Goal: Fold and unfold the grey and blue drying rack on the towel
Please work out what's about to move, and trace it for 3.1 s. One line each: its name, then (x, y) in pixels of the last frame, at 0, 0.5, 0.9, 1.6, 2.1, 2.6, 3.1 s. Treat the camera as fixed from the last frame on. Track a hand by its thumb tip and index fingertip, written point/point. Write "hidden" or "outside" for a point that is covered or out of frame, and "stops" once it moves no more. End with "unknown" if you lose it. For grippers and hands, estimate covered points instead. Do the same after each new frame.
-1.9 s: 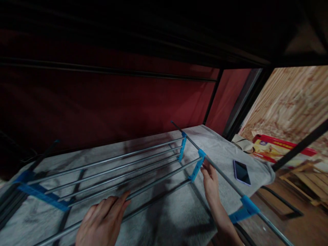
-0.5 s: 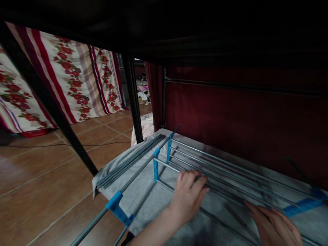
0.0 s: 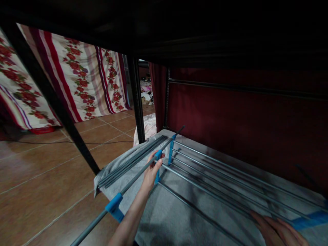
left hand: (161, 160)/(159, 153) (162, 151)/(162, 149) (159, 150)/(162, 149) (156, 152)/(162, 149) (154, 152)/(162, 149) (158, 159)/(159, 154) (157, 160)/(160, 157)

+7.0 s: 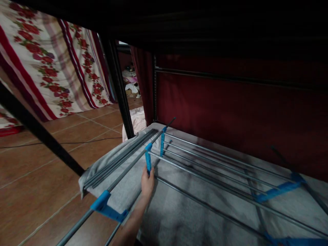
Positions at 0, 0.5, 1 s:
grey and blue drying rack: hidden (199, 173) (203, 180)

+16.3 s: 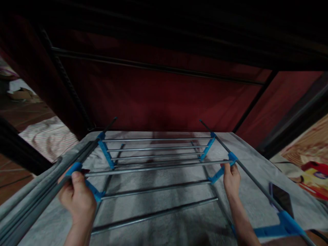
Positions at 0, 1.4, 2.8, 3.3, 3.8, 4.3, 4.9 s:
grey metal rod: (161, 214) (161, 214) (161, 214) (161, 213) (162, 210) (161, 204) (158, 200)
right hand: (225, 164)/(222, 165) (215, 181)/(216, 184) (208, 196)/(211, 186) (193, 208)/(191, 202) (193, 203)/(192, 199) (195, 193)/(193, 189) (193, 188)/(191, 184)

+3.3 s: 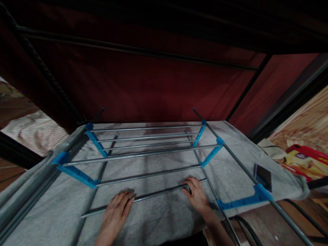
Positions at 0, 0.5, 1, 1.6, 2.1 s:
grey metal rod: (153, 195) (153, 191) (152, 187) (149, 184) (148, 181)
left hand: (133, 202)/(133, 194) (136, 204)/(136, 196) (137, 201)/(138, 192) (136, 197)/(137, 189) (135, 193)/(137, 186)
right hand: (184, 189)/(183, 184) (185, 185)/(183, 182) (186, 176)/(184, 173) (184, 172)/(183, 169) (185, 171)/(183, 169)

